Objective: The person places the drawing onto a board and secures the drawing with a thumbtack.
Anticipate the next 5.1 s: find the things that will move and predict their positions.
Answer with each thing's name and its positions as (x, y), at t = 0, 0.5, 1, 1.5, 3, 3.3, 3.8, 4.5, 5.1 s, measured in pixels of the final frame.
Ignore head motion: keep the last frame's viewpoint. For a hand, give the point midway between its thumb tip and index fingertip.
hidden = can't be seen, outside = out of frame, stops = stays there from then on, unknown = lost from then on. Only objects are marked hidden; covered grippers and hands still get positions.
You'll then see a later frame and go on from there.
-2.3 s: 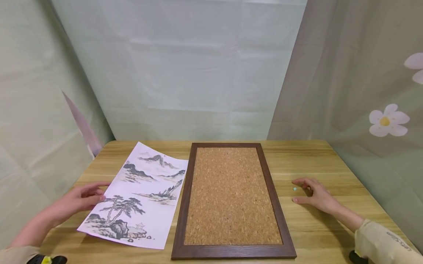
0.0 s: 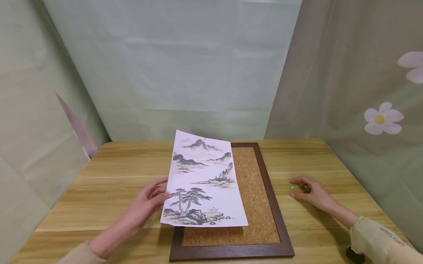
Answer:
small light-blue thumbtack: (292, 188) (292, 188) (292, 188) (292, 188) (266, 180) (266, 179) (266, 179) (262, 176) (250, 158)
left hand: (162, 186) (162, 187) (162, 187) (162, 185) (162, 184) (160, 185) (163, 192) (167, 204) (168, 204)
right hand: (284, 188) (273, 185) (267, 178) (263, 179) (260, 180) (260, 180) (260, 180) (256, 175) (243, 160)

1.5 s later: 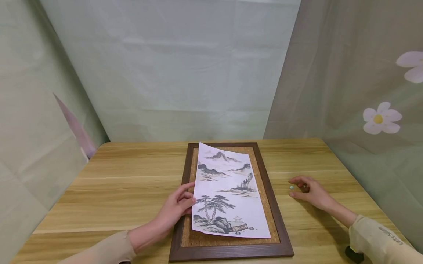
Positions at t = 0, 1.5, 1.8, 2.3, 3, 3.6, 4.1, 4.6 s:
small light-blue thumbtack: (291, 187) (288, 188) (288, 188) (288, 188) (283, 184) (271, 167) (253, 161) (237, 156)
left hand: (188, 191) (189, 189) (187, 191) (190, 198) (194, 209) (195, 209) (195, 210) (198, 205)
right hand: (283, 188) (280, 189) (280, 189) (280, 189) (276, 184) (263, 169) (245, 163) (228, 158)

